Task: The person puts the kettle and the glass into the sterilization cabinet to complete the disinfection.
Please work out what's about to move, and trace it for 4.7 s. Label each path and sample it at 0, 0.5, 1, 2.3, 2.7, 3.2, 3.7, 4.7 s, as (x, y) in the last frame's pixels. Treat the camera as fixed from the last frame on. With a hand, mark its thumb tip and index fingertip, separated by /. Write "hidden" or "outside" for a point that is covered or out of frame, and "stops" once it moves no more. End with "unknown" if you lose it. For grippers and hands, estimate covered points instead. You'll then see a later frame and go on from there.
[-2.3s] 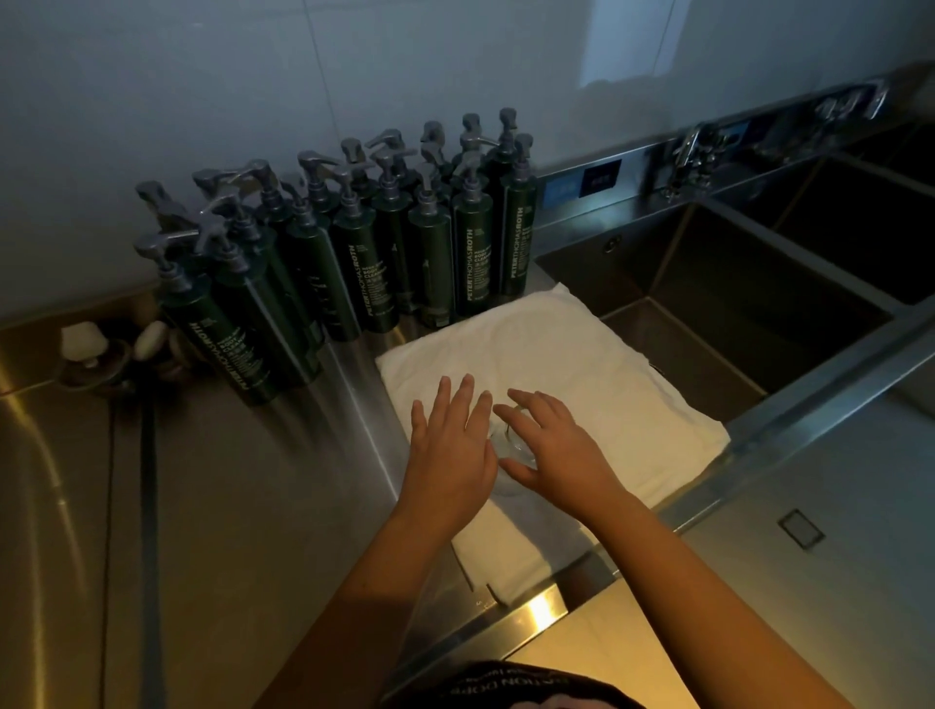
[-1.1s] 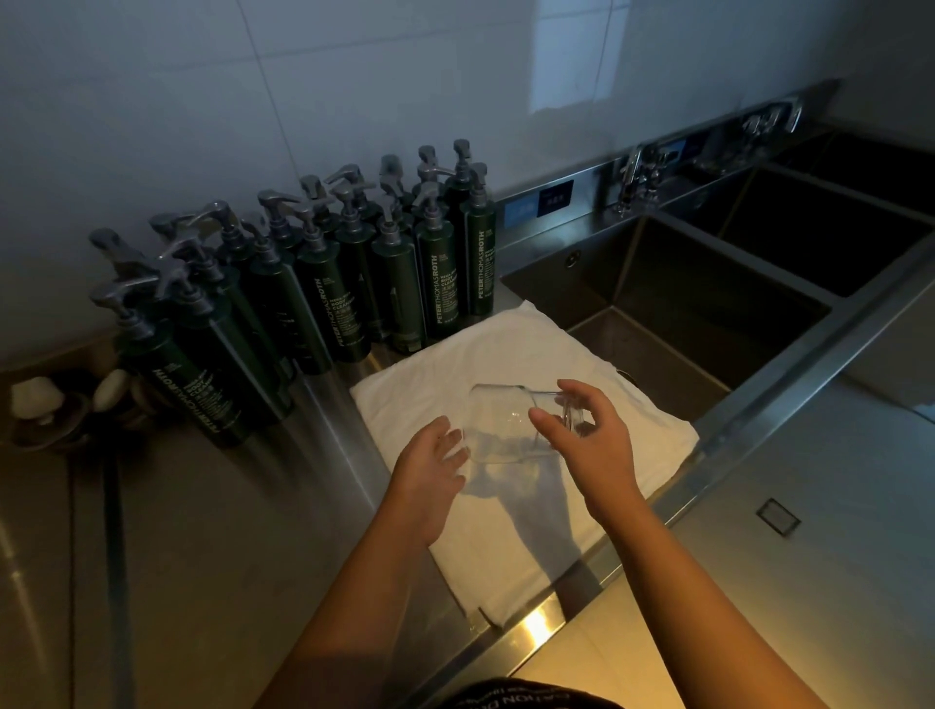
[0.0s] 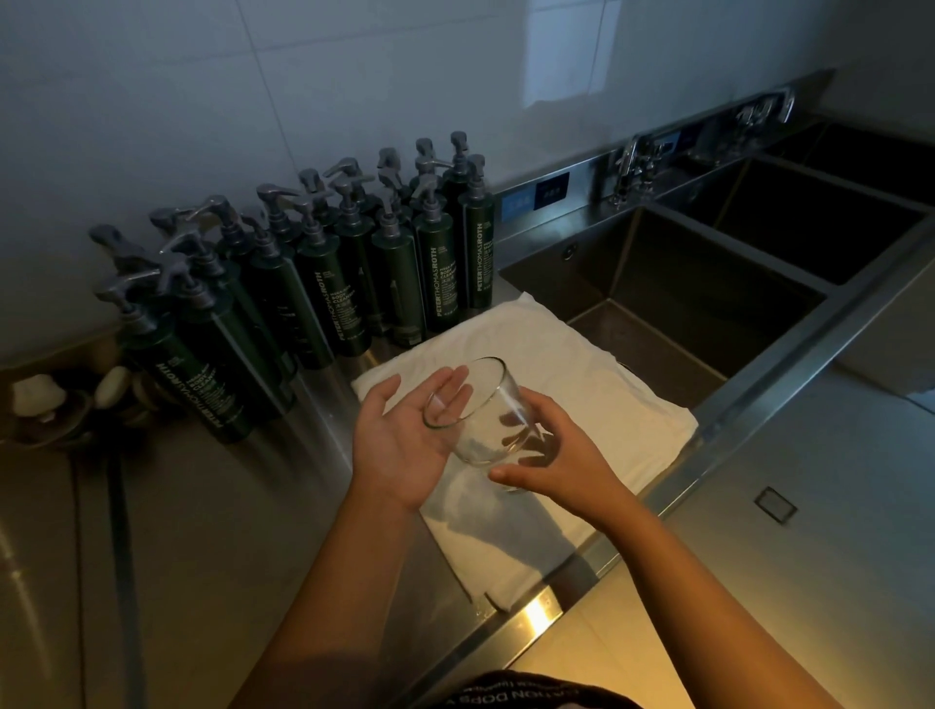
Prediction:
clear drinking glass: (489, 421) (502, 419) (509, 393) (504, 407) (509, 414) (479, 456) (286, 632) hidden
left hand: (404, 378)/(454, 377) (408, 372)/(459, 361) (450, 396)/(493, 401) (457, 400)/(499, 418) (456, 418)/(500, 428) (428, 472)/(461, 460) outside/(285, 621) unknown
right hand: (480, 465)/(503, 387) (488, 468)/(512, 389) (486, 444)/(520, 366) (492, 440)/(511, 349) (510, 460)/(505, 356) (491, 519)/(466, 392) outside/(248, 566) unknown

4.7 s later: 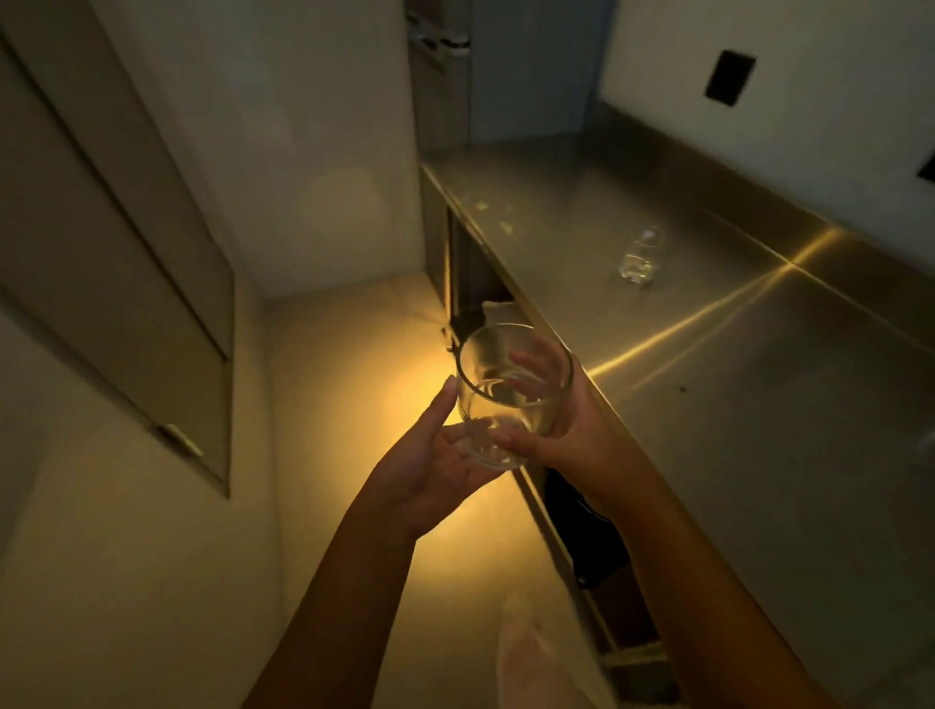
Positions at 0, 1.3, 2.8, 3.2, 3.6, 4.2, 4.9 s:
clear drinking glass: (510, 392) (302, 140) (284, 56) (276, 47) (301, 42) (355, 17) outside
left hand: (456, 385)/(510, 417) (279, 124)/(317, 159) (268, 54)/(293, 80) (265, 47)/(284, 64) (291, 39)/(310, 62) (348, 11)/(366, 36) outside
right hand: (490, 441)/(521, 339) (304, 164)/(304, 118) (270, 52)/(287, 35) (262, 43)/(282, 30) (287, 38)/(308, 27) (337, 15)/outside outside

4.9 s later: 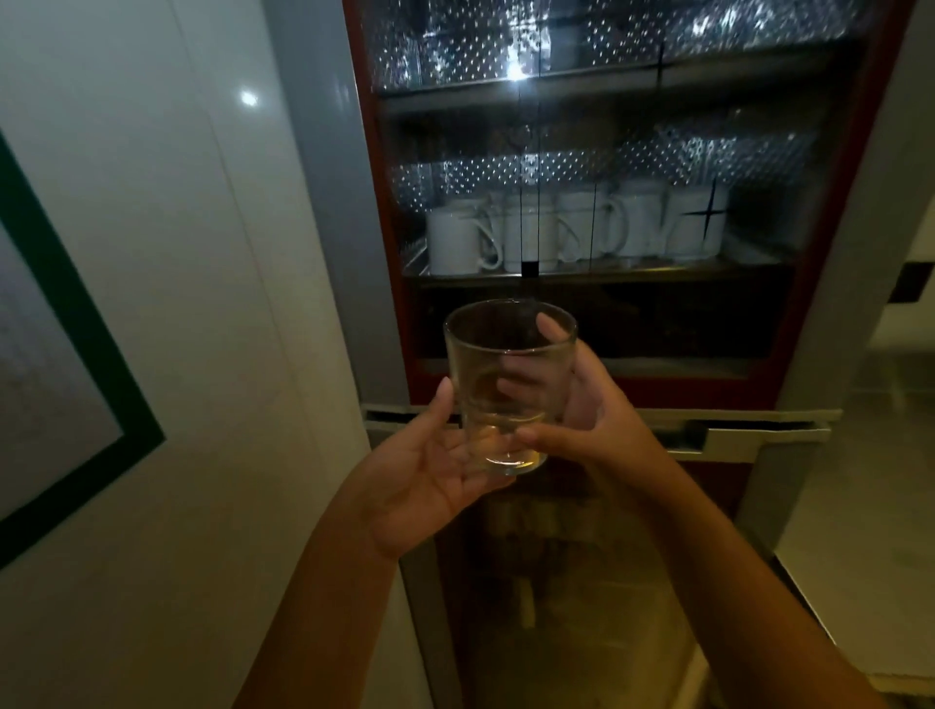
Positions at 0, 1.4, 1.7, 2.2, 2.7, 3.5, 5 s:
clear drinking glass: (508, 384) (433, 352) (430, 367) (398, 370) (394, 369) (420, 377) (429, 394)
red-framed glass cabinet door: (599, 183) (599, 183) (599, 183) (599, 183) (599, 183) (587, 180) (581, 213)
left hand: (459, 379)/(513, 395) (368, 335)/(459, 353) (367, 350)/(454, 370) (340, 356)/(422, 382) (337, 358)/(421, 376) (359, 366)/(441, 390) (369, 378)/(459, 411)
right hand: (511, 451)/(534, 319) (427, 410)/(458, 296) (445, 393)/(466, 329) (544, 391)/(527, 410) (561, 379)/(543, 409) (562, 375)/(551, 403) (575, 397)/(565, 429)

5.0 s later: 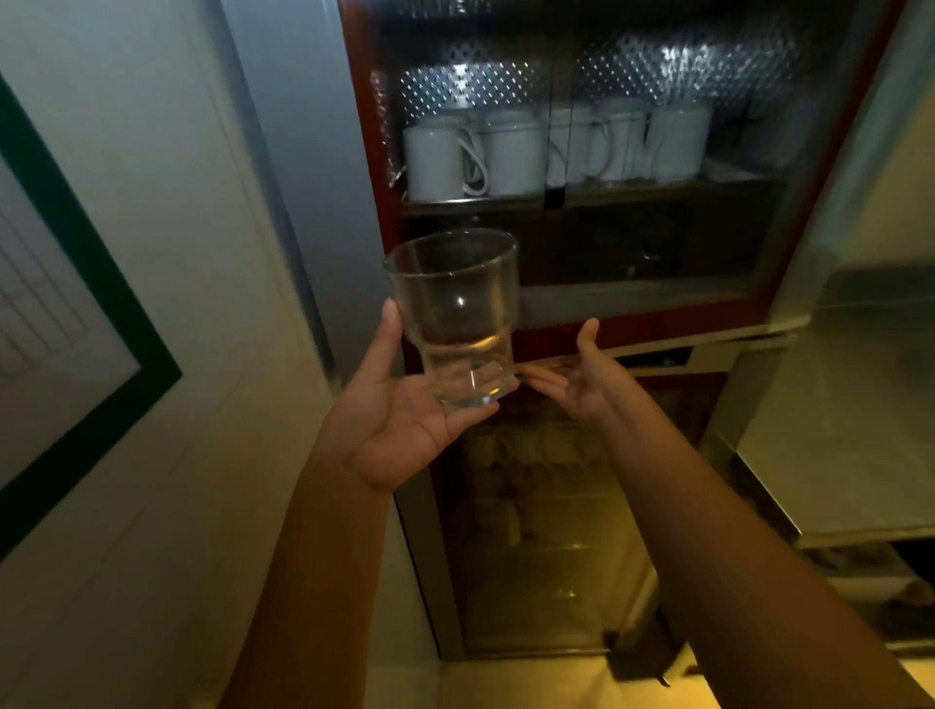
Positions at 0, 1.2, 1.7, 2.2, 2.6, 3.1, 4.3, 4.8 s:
clear drinking glass: (459, 316) (441, 344) (367, 272) (303, 300) (302, 309) (289, 337) (311, 420) (296, 466)
red-framed glass cabinet door: (581, 124) (618, 32) (618, 32) (618, 32) (581, 30) (588, 27) outside outside
left hand: (396, 301)/(487, 333) (359, 330)/(462, 350) (249, 241)/(400, 289) (180, 273)/(368, 320) (180, 280)/(373, 331) (152, 319)/(371, 369) (107, 406)/(394, 416) outside/(428, 447)
right hand: (578, 320)/(563, 355) (561, 247)/(536, 249) (409, 131)/(384, 93) (276, 161)/(220, 89) (277, 144)/(266, 98) (266, 139)/(258, 83) (240, 122)/(248, 84) (271, 125)/(253, 70)

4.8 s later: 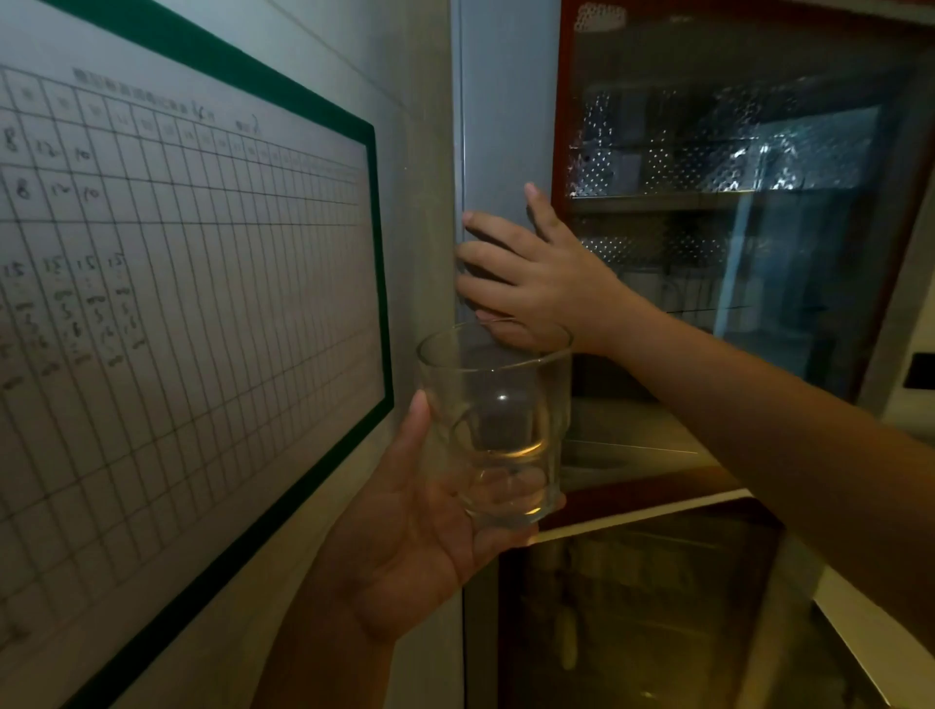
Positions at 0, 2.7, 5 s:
clear drinking glass: (498, 421) hidden outside
red-framed glass cabinet door: (709, 234) (805, 295) outside
right hand: (479, 295)/(475, 272) (607, 394)/(610, 349) outside

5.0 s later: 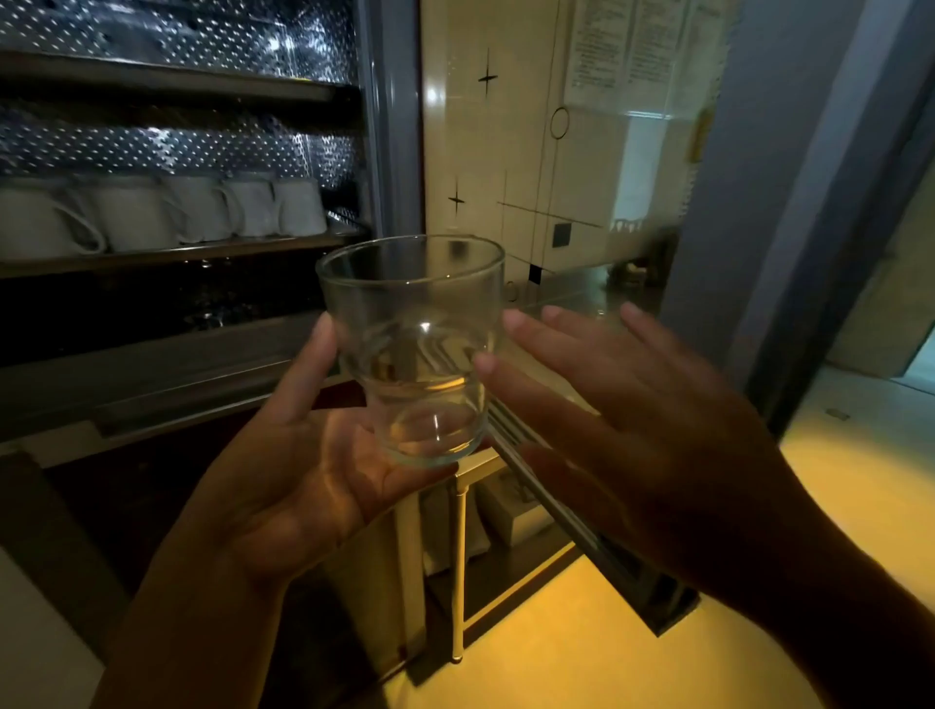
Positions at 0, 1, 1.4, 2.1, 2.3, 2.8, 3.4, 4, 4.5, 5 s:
clear drinking glass: (418, 348) (90, 316) (52, 308) (26, 222) (59, 203) (50, 217) (45, 263) outside (91, 220) (120, 184)
left hand: (340, 332)/(416, 416) outside/(154, 310) outside/(140, 320) outside/(115, 283) outside/(121, 284) outside/(104, 273) outside/(99, 271) outside/(17, 257) (37, 220)/(134, 237) (74, 174)/(160, 199)
right hand: (509, 420)/(493, 336) (150, 336)/(89, 273) (72, 306)/outside (25, 244)/outside (13, 251)/(29, 106) outside/(13, 165) (24, 248)/(47, 232) outside (116, 234)/(94, 195) (142, 194)/(122, 159)

